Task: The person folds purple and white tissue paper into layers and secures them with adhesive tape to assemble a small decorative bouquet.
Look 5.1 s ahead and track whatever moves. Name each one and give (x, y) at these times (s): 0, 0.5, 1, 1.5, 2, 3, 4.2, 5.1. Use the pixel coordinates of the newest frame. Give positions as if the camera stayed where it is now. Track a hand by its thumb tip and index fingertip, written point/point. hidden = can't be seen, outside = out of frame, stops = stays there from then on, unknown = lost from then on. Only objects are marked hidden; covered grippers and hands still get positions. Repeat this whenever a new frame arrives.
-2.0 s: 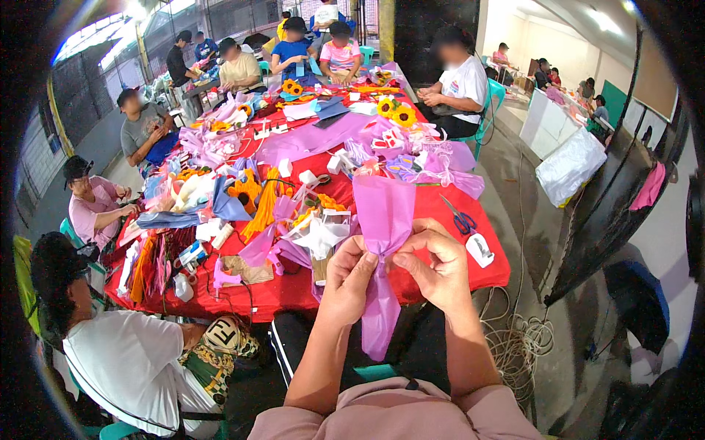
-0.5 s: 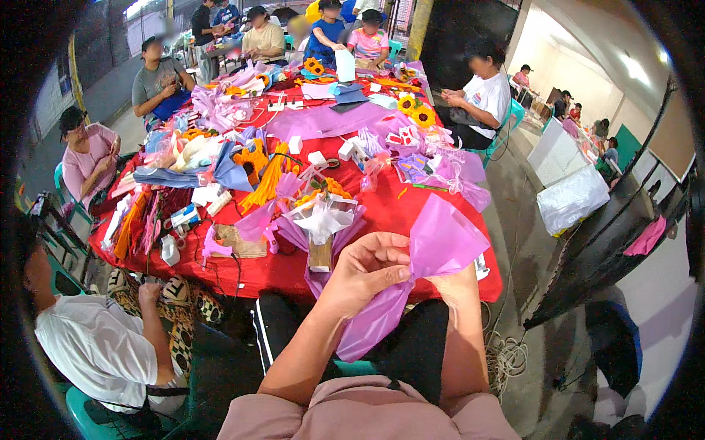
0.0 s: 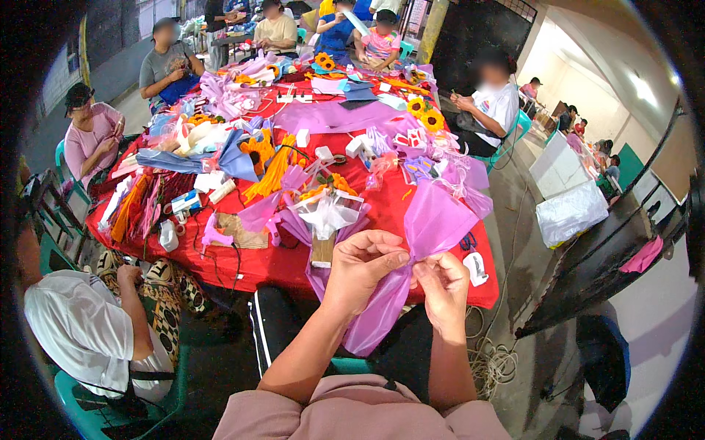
gathered purple tissue paper: (413, 262) (411, 261) (412, 253) (411, 243) (407, 249) (371, 290) (386, 247) (384, 260)
gathered purple tissue paper: (278, 197) (278, 197) (278, 197) (278, 197) (278, 197) (278, 197) (260, 176) (356, 259)
left hand: (401, 254)/(399, 243) (398, 255)/(400, 244) (403, 246)/(398, 245) (400, 275)/(399, 247) (407, 285)/(388, 249) (374, 314)/(357, 296) (260, 181)/(261, 182) (355, 260)/(358, 265)
right hand: (414, 264)/(417, 265) (409, 266)/(412, 264) (409, 255)/(415, 263) (412, 257)/(412, 254) (404, 263)/(406, 260) (371, 295)/(371, 299) (387, 247)/(383, 249) (382, 262)/(385, 267)

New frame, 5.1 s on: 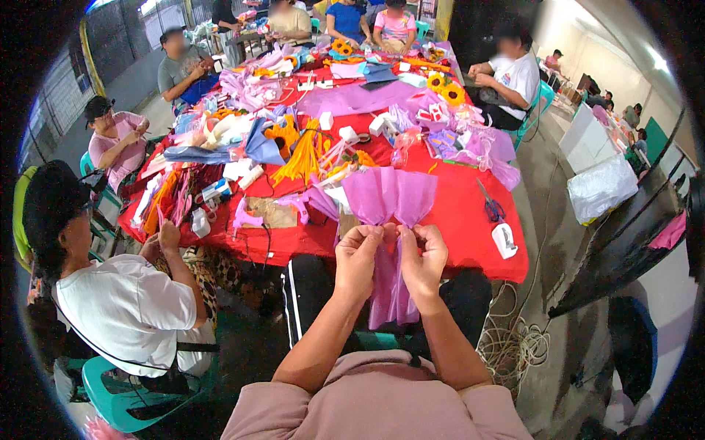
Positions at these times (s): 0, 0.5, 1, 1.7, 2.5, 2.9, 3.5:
gathered purple tissue paper: (407, 227) (412, 248) (371, 226) (356, 220) stops
gathered purple tissue paper: (378, 227) (327, 247) (340, 218) stops
left hand: (378, 228)/(381, 233) (329, 248)/(329, 248) (349, 220)/(344, 221) (347, 223)/(345, 221) (344, 224)/(337, 219) (344, 228)/(336, 224) (347, 230)/(336, 228)
right hand: (404, 229)/(407, 234) (410, 248)/(413, 254) (373, 224)/(375, 233) (351, 223)/(359, 230) stops

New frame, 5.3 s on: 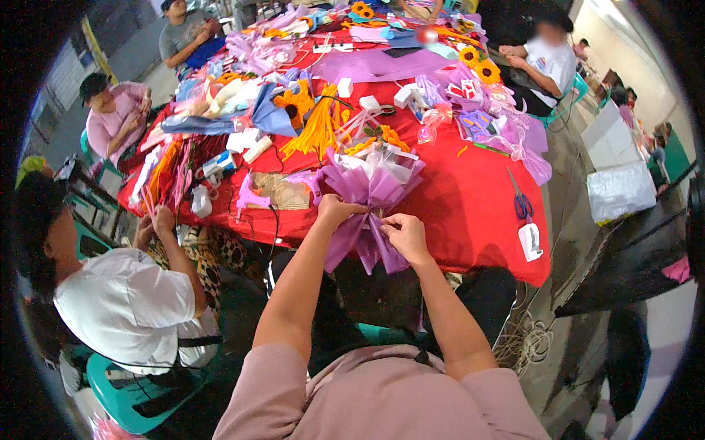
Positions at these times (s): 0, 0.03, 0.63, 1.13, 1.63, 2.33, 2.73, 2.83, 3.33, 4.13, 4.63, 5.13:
gathered purple tissue paper: (376, 210) (376, 209) (374, 211) (446, 209) (465, 178) (459, 174) (456, 181) (457, 178) (452, 197) stops
gathered purple tissue paper: (365, 206) (364, 205) (356, 206) (414, 204) (439, 182) (442, 184) (447, 193) (450, 193) (455, 190) stops
left hand: (362, 210)/(343, 209) (358, 209)/(340, 207) (360, 209)/(350, 204) (431, 210)/(428, 195) (450, 184)/(447, 180) (451, 183)/(432, 173) (459, 227)/(459, 201) (451, 242)/(456, 216) (428, 242)/(436, 224) (422, 236)/(426, 218) (434, 263)/(433, 250) (389, 326)/(388, 320)
right hand: (381, 226)/(384, 221) (380, 226)/(383, 221) (369, 222)/(372, 216) (436, 211)/(438, 216) (455, 186)/(458, 190) (456, 192)/(456, 184) (456, 195)/(460, 191) (457, 191)/(462, 188) (456, 109)/(456, 104) (392, 165)/(395, 164) (410, 235)/(418, 241) (382, 336)/(388, 332)

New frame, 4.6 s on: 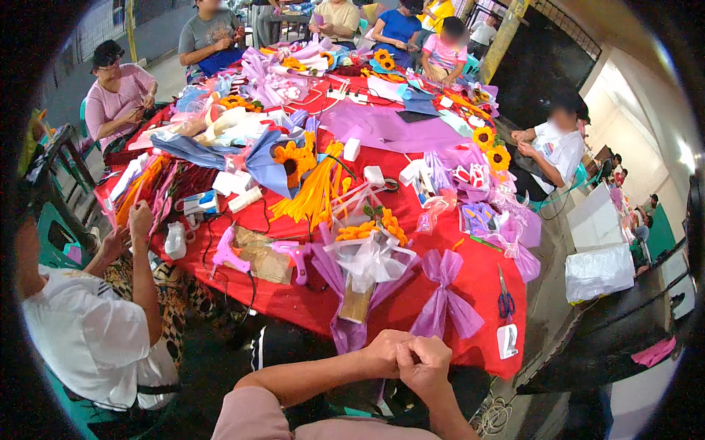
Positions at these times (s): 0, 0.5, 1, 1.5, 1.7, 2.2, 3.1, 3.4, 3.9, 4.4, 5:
left hand: (415, 366)/(416, 355) (357, 410)/(357, 404) (364, 392)/(357, 390) (370, 391)/(363, 388) (373, 393)/(367, 389) (369, 392)/(366, 387) (375, 392)/(375, 387) (375, 385)/(377, 379) (389, 330)/(394, 326) (351, 233)/(354, 221) (346, 233)/(348, 226)
right hand: (399, 347)/(406, 352) (350, 422)/(356, 418) (376, 391)/(374, 395) (382, 393)/(384, 402) (386, 393)/(385, 400) (373, 390)/(369, 394) (380, 391)/(378, 392) (382, 382)/(379, 385) (394, 326)/(395, 328) (393, 156)/(394, 153) (391, 149)/(391, 151)

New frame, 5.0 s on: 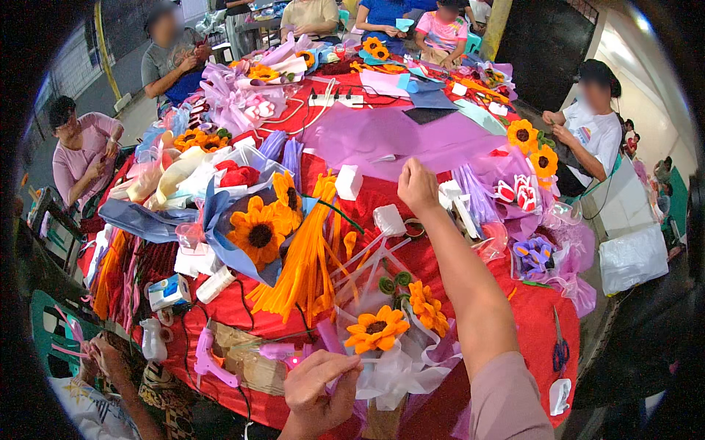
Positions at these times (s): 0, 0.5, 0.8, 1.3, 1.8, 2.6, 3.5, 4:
translucent white wrapping sheet: hidden hidden hidden (415, 131) outside outside outside outside
left hand: (351, 364)/(352, 358) (356, 365)/(357, 357) (360, 360)/(363, 353) (369, 377)/(372, 373) outside outside outside outside/(349, 439)
right hand: (402, 171)/(402, 173) (393, 171)/(389, 158) (395, 170)/(391, 150) (433, 104)/(437, 107) (548, 411)/(553, 401) outside outside outside/(404, 439)

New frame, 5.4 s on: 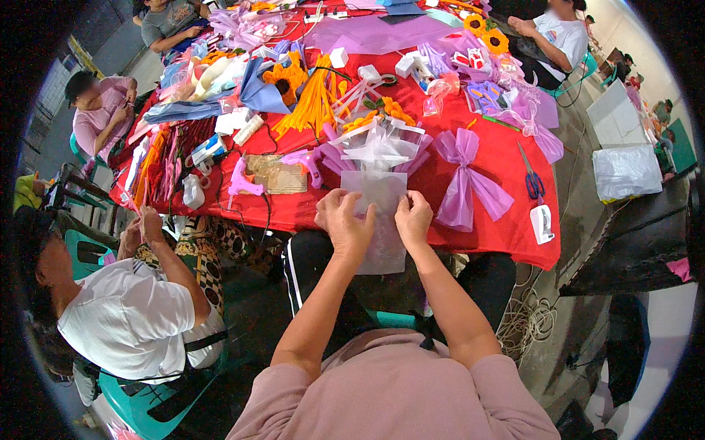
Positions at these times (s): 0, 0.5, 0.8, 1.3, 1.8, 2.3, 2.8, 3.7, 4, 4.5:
translucent white wrapping sheet: (377, 218) (382, 219) (377, 224) (399, 242) (378, 284) (370, 252) (371, 229) (372, 220) stops
left hand: (372, 207)/(356, 195) (375, 203)/(363, 185) (342, 199)/(317, 190) (379, 216)/(380, 216) (384, 223)/(380, 229) (394, 207)/(390, 210) (365, 168)/(357, 153) (366, 198)/(360, 189) (367, 200)/(361, 187) (361, 200)/(349, 191)
right hand: (402, 196)/(406, 194) (402, 196)/(407, 191) (407, 204)/(409, 196) (442, 232)/(446, 221) (399, 259)/(393, 268) (379, 257)/(385, 229) (380, 228)/(376, 229) (386, 208)/(393, 213) (391, 204)/(392, 211) (387, 203)/(391, 211)

